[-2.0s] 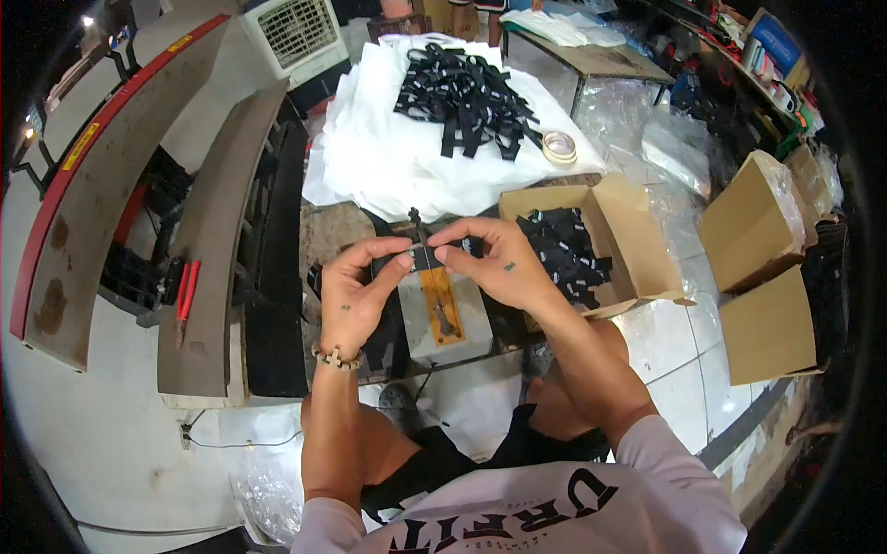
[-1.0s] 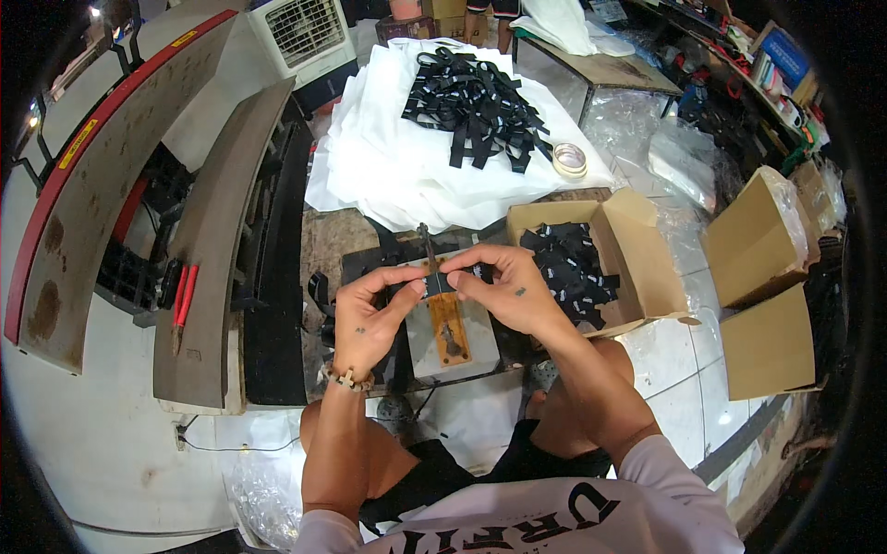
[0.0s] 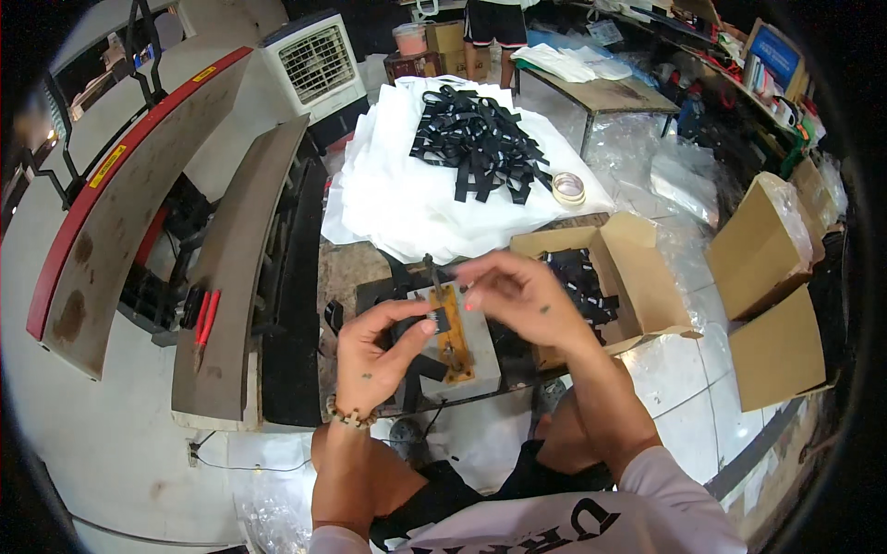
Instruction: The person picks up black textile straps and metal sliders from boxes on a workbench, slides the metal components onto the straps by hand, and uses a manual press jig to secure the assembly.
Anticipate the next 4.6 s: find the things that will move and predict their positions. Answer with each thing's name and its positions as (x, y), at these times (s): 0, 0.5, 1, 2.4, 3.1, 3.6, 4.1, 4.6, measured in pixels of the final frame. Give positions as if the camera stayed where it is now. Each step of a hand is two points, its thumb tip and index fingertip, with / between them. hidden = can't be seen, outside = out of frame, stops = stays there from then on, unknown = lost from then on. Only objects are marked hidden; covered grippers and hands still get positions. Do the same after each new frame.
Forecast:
black printed textile strap: (435, 321) (438, 308) (442, 307) (419, 317) (444, 320) (445, 305) stops
left hand: (427, 324)/(425, 306) (430, 316)/(430, 298) (432, 310)/(432, 297) (416, 320)/(416, 308) (425, 328)/(422, 310) (427, 306)/(427, 299) stops
right hand: (468, 297)/(463, 278) (456, 312)/(448, 291) (456, 302)/(454, 294) (484, 294)/(479, 284) (475, 311)/(465, 286) (460, 297)/(455, 290) (458, 300)/(453, 296) (457, 301)/(454, 299)

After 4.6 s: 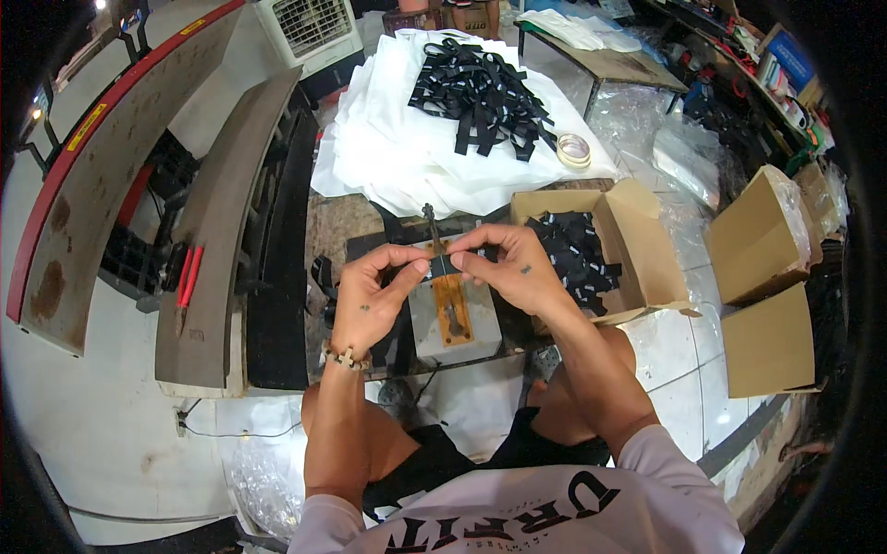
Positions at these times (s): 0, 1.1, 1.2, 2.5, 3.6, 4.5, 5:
left hand: (423, 265)/(426, 258) (427, 279)/(422, 260) (430, 279)/(424, 260) (427, 261)/(428, 254) (427, 265)/(427, 256) (355, 260)/(350, 258) (270, 245)/(284, 234)
right hand: (456, 258)/(453, 255) (465, 274)/(459, 247) (458, 282)/(451, 254) (455, 254)/(454, 248) (458, 256)/(455, 249) (528, 227)/(529, 223) (282, 267)/(271, 218)

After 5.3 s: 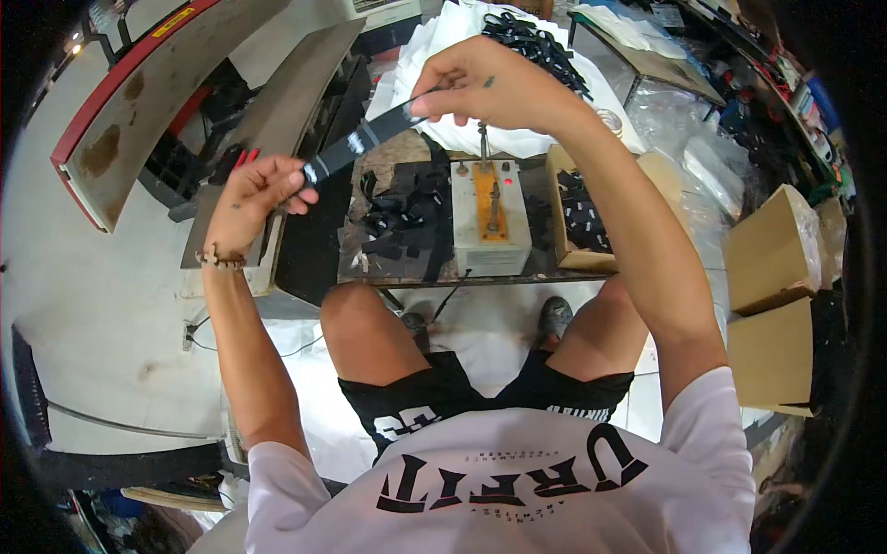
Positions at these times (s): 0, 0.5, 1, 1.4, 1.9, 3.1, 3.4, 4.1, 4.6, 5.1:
black printed textile strap: (356, 143) (430, 152) (484, 157) (490, 168) (487, 173) (445, 173) (444, 166) (496, 168) stops
left hand: (302, 179)/(309, 171) (425, 146)/(430, 139) (474, 155)/(474, 143) (480, 164)/(481, 159) (478, 166)/(479, 162) (438, 168)/(439, 163) (438, 163)/(437, 150) (484, 170)/(487, 157) (475, 168)/(472, 159) (475, 172)/(478, 164)
right hand: (416, 117)/(424, 110) (436, 139)/(430, 137) (499, 157)/(499, 151) (503, 162)/(501, 159) (502, 165)/(497, 164) (537, 177)/(532, 172) (536, 177)/(533, 172) (507, 165)/(501, 144) (504, 162)/(500, 158) (507, 168)/(501, 162)

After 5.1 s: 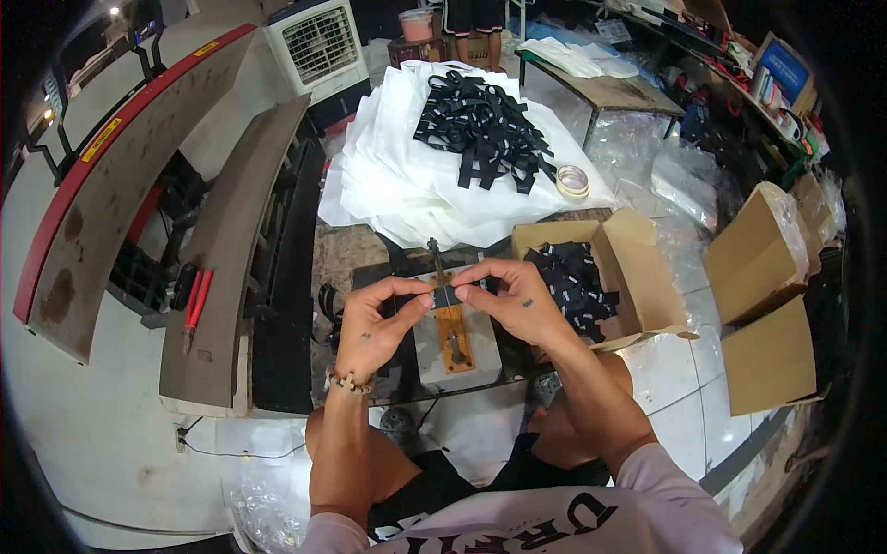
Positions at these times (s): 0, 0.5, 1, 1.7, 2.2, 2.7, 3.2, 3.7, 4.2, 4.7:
black printed textile strap: (443, 296) (442, 297) (442, 299) (432, 306) (448, 301) (445, 297) (446, 298) (445, 298) (420, 300) (447, 304)
right hand: (462, 290)/(456, 282) (461, 293)/(456, 287) (461, 295)/(456, 289) (506, 261)/(507, 245) (460, 301)/(454, 286) (461, 291)/(458, 284) (462, 294)/(459, 286) (461, 296)/(458, 291) (497, 279)/(492, 271) (454, 312)/(447, 286)

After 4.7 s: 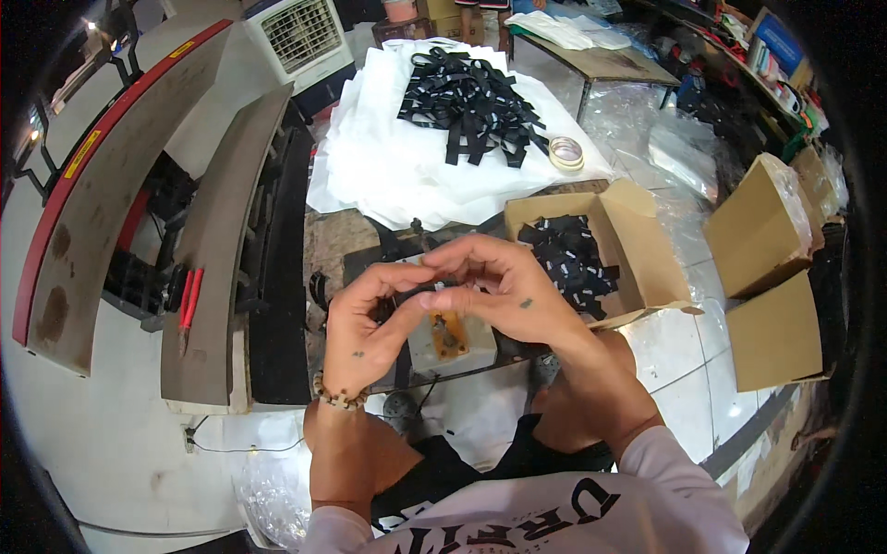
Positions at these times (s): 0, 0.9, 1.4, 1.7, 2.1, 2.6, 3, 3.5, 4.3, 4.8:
black printed textile strap: (432, 288) (443, 276) (443, 277) (426, 285) (399, 282) (433, 286) (431, 279) (434, 279) (434, 279) (408, 285)
left hand: (427, 297)/(425, 276) (417, 280)/(417, 271) (420, 281)/(420, 273) (417, 283)/(420, 274) (385, 284)/(393, 272) (422, 293)/(415, 267) (415, 279)/(410, 263) (420, 279)/(421, 270) (421, 280)/(423, 271) (403, 283)/(406, 271)
right hand: (439, 296)/(431, 269) (472, 262)/(463, 256) (472, 264)/(465, 259) (472, 266)/(466, 262) (535, 242)/(533, 232) (453, 290)/(444, 255) (448, 269)/(443, 255) (448, 266)/(443, 257) (446, 268)/(442, 260) (457, 262)/(452, 255)

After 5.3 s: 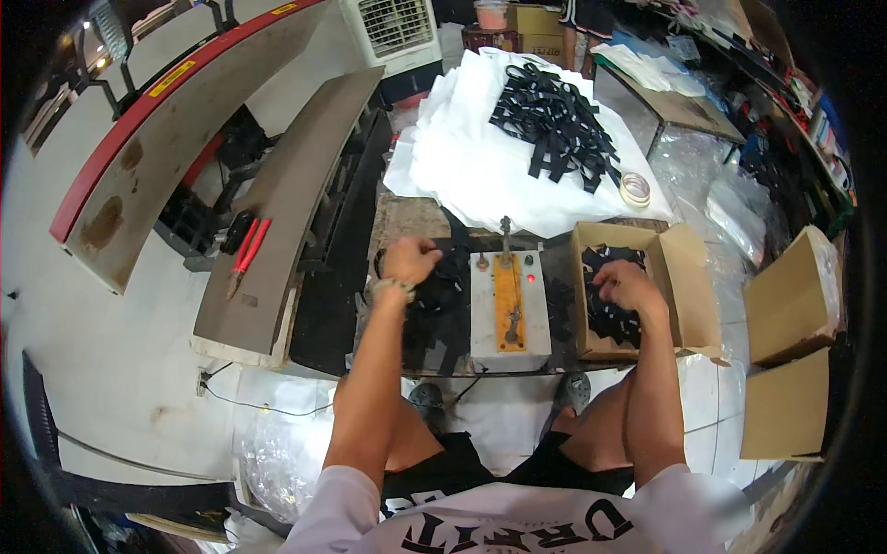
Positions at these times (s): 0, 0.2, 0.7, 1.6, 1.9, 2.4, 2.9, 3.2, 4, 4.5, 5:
black printed textile strap: hidden hidden (409, 209) (400, 267) (480, 248) (508, 270) (509, 275) (509, 277) (507, 279) (469, 270) (506, 279)
left hand: (435, 254)/(429, 245) (438, 246)/(433, 241) (406, 219)/(404, 214) (390, 274)/(394, 248) (470, 256)/(473, 236) (494, 273)/(492, 262) (495, 277)/(492, 269) (498, 279)/(494, 270) (493, 281)/(492, 273) (457, 274)/(467, 261) (491, 287)/(492, 262)
right hand: (603, 297)/(600, 283) (592, 279)/(593, 264) (540, 251)/(543, 218) (429, 258)/(421, 241) (506, 244)/(505, 238) (525, 269)/(520, 256) (527, 275)/(524, 263) (526, 277)/(522, 263) (524, 279)/(519, 267) (563, 278)/(561, 269) (533, 277)/(529, 253)

